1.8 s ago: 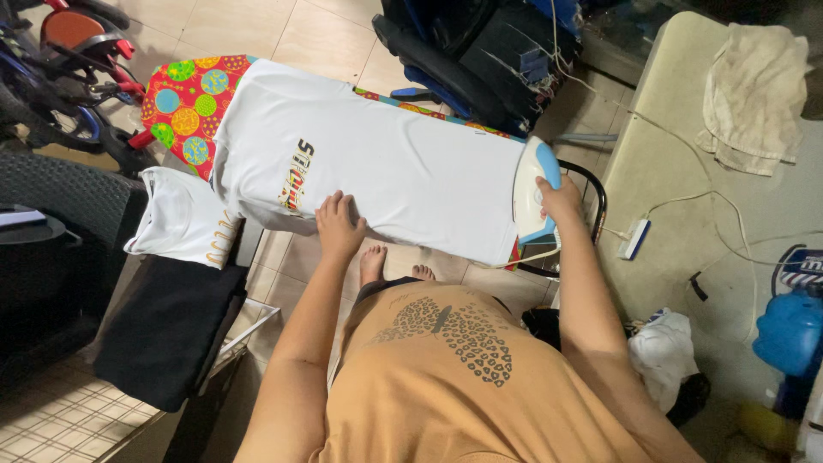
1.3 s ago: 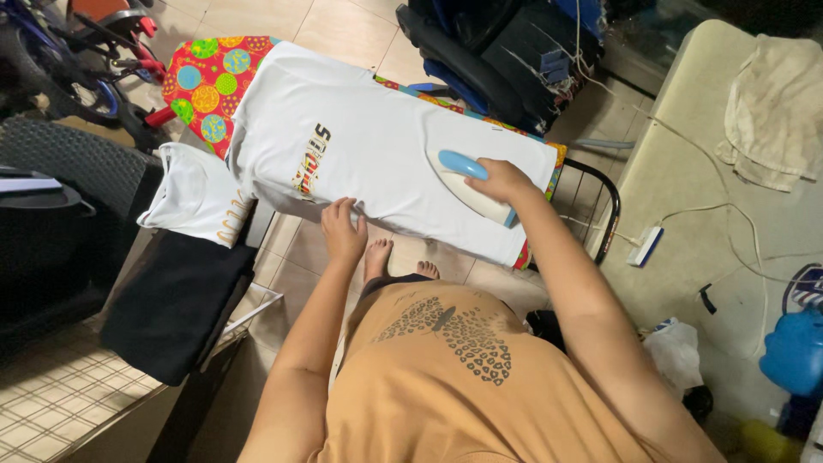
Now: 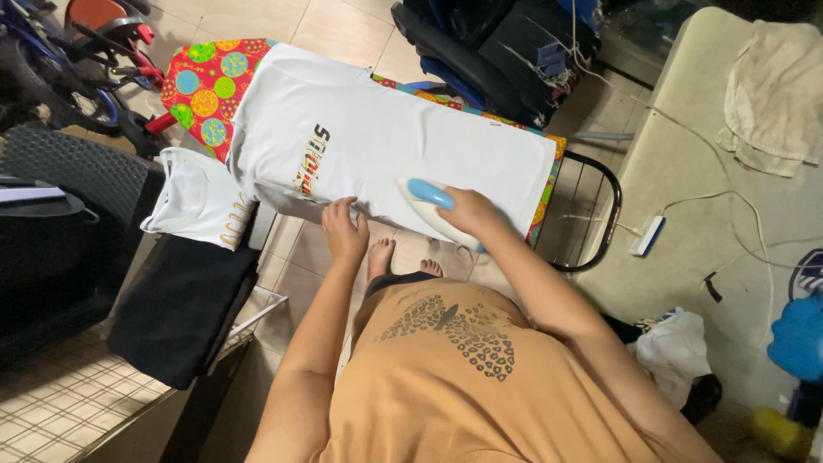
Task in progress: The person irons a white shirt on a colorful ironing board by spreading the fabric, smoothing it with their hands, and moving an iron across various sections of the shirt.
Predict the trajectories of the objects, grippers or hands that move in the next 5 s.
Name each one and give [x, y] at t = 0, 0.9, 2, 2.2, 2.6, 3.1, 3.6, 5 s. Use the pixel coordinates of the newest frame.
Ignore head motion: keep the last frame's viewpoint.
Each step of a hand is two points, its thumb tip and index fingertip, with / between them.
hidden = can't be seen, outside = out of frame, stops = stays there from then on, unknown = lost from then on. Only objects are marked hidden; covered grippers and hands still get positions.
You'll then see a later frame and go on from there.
white and blue iron: [438, 211] [474, 189] [439, 132] [460, 142] [464, 141] [493, 176] [513, 201] [580, 210]
left hand: [360, 215]/[354, 199] [384, 209]/[383, 193] [378, 209]/[384, 199] [378, 207]/[381, 196] [390, 205]/[389, 195] [413, 216]/[418, 199] [421, 212]/[428, 196] [427, 213]/[429, 202]
right hand: [438, 212]/[442, 198] [466, 181]/[473, 174] [432, 118]/[442, 106] [454, 131]/[465, 124] [461, 129]/[473, 119] [489, 162]/[501, 163] [516, 190]/[528, 190] [587, 203]/[590, 210]

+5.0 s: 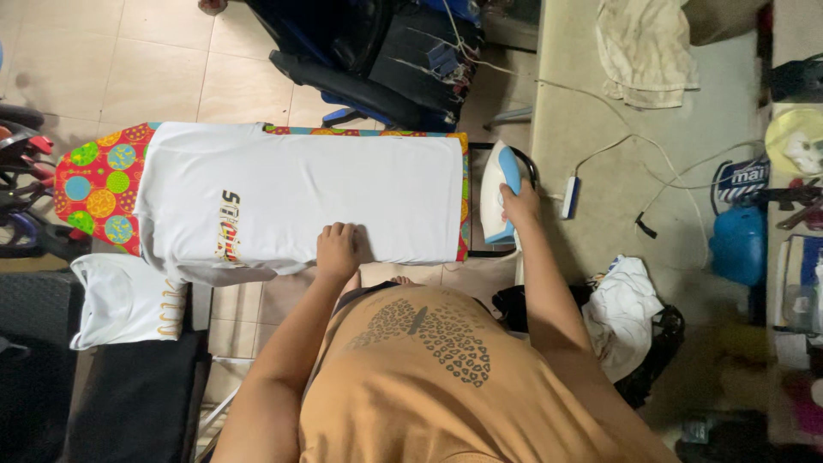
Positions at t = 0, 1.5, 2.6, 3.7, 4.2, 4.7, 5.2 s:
white T-shirt with colorful lettering: [302, 197] [305, 188] [309, 173] [311, 201] [328, 192] [314, 183] [297, 171]
left hand: [356, 241]/[354, 230] [154, 134]/[163, 135] [182, 189]/[159, 199] [177, 252]/[162, 254] [188, 187]/[167, 194] [179, 117]/[174, 133] [146, 105]/[148, 111]
right hand: [502, 185]/[508, 190] [461, 176]/[460, 174] [431, 218]/[456, 208] [450, 268]/[452, 254] [434, 215]/[441, 207] [430, 130]/[448, 133] [448, 111]/[456, 114]

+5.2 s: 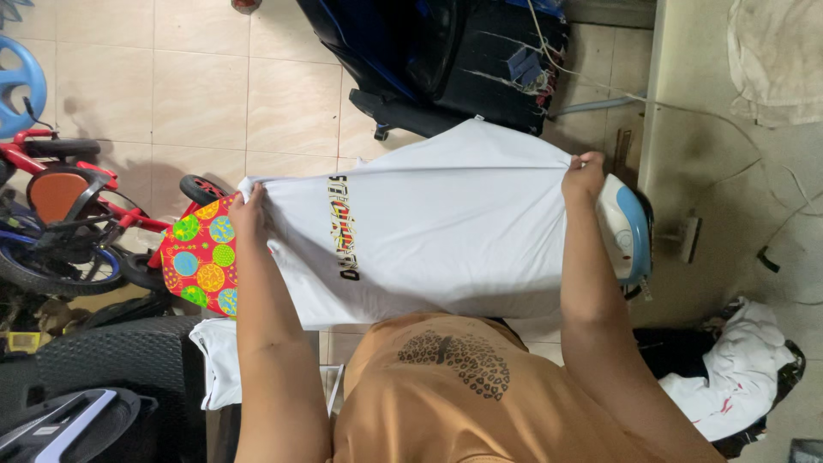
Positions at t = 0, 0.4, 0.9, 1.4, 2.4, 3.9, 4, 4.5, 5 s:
white and blue iron: [624, 231] [624, 231] [624, 231] [624, 231] [615, 213] [448, 234] [433, 240] [423, 207] [374, 241]
white T-shirt with colorful lettering: [411, 234] [423, 240] [452, 236] [471, 240] [461, 257] [454, 240] [457, 240] [456, 241] [437, 249]
left hand: [259, 183]/[259, 186] [274, 200]/[243, 196] [435, 277]/[427, 251] [445, 305]/[438, 278] [468, 323]/[453, 309] [313, 273]/[319, 273] [311, 277]/[314, 270] [301, 279]/[297, 273] [286, 296]/[283, 296]
right hand: [576, 155]/[584, 158] [572, 205]/[581, 192] [592, 297]/[604, 299] [611, 316]/[629, 310] [653, 244]/[655, 234] [434, 259]/[443, 251] [414, 266]/[421, 255] [404, 221]/[417, 213] [349, 260]/[355, 253]

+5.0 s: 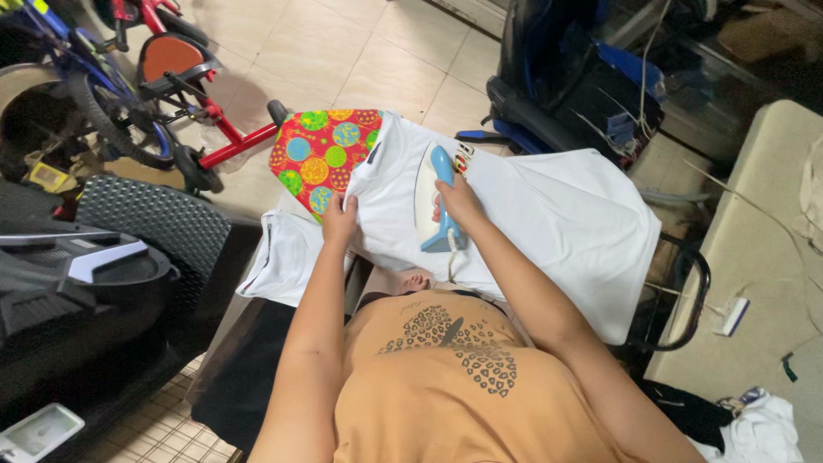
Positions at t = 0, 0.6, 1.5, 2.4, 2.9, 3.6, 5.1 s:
white and blue iron: [438, 198] [416, 202] [432, 175] [401, 224] [396, 226] [384, 233] [375, 223]
left hand: [355, 197]/[349, 199] [353, 200]/[347, 202] [352, 202]/[345, 203] [351, 227]/[335, 222] [347, 237]/[334, 230] [349, 250]/[350, 251] [347, 249]/[347, 250]
right hand: [437, 183]/[441, 183] [412, 184]/[418, 184] [434, 147]/[439, 151] [395, 226]/[398, 216] [390, 224]/[393, 206] [382, 234]/[377, 221] [370, 221]/[374, 210]

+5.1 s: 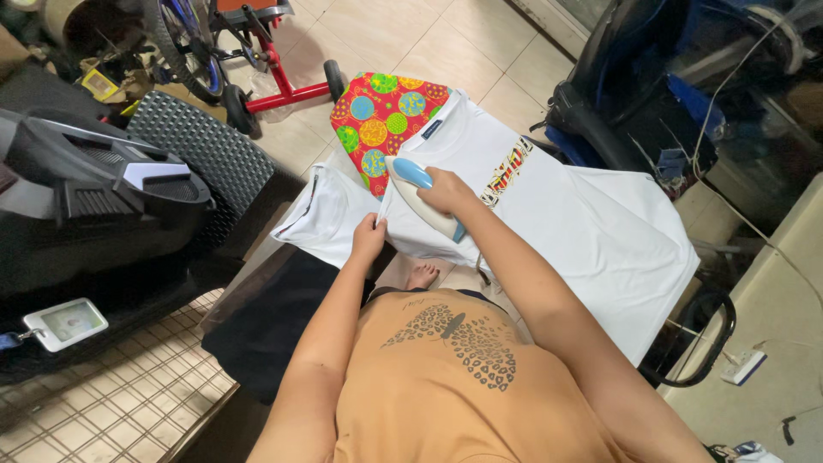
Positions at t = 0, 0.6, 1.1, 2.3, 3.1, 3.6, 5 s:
white and blue iron: [426, 197] [414, 209] [415, 214] [453, 197] [469, 166] [449, 211] [477, 251]
left hand: [384, 220]/[383, 221] [383, 217]/[382, 215] [382, 218]/[382, 218] [379, 218]/[379, 222] [387, 198]/[381, 202] [383, 194]/[377, 198] [372, 164]/[369, 170]
right hand: [422, 193]/[426, 184] [410, 205]/[413, 194] [409, 214]/[408, 195] [445, 185]/[458, 182] [469, 142]/[472, 144] [444, 197]/[450, 190] [468, 242]/[474, 239]

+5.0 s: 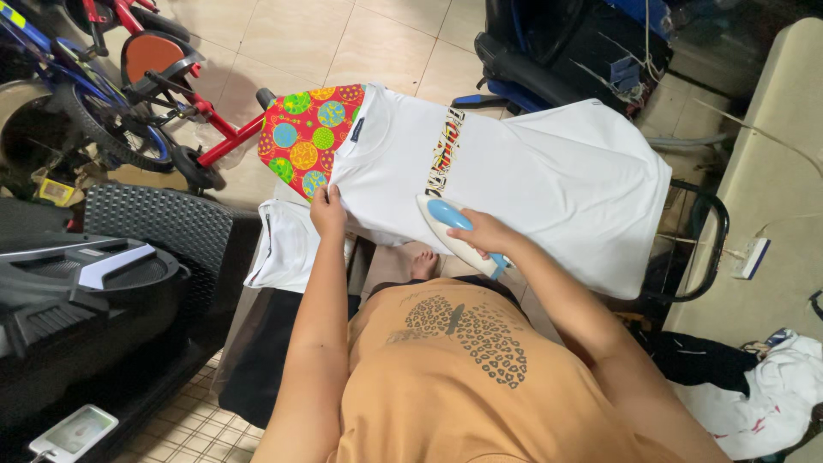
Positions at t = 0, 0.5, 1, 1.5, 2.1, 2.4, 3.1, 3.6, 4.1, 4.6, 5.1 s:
white and blue iron: [460, 234] [468, 229] [486, 173] [533, 189] [508, 215] [479, 183] [622, 240] [629, 254] [574, 232] [596, 224] [567, 212]
left hand: [332, 186]/[332, 191] [335, 187]/[333, 192] [337, 187]/[335, 193] [339, 187]/[336, 193] [358, 210]/[342, 199] [417, 233]/[410, 228] [445, 231]/[443, 233] [417, 231]/[418, 225] [426, 233]/[426, 228] stops
right hand: [448, 230]/[455, 222] [458, 224]/[468, 206] [477, 150]/[484, 154] [531, 167]/[536, 173] [498, 199]/[505, 197] [466, 166]/[472, 167] [617, 232]/[615, 219] [621, 251]/[617, 243] [565, 227]/[564, 221] [588, 220]/[589, 213] [559, 203]/[562, 184]

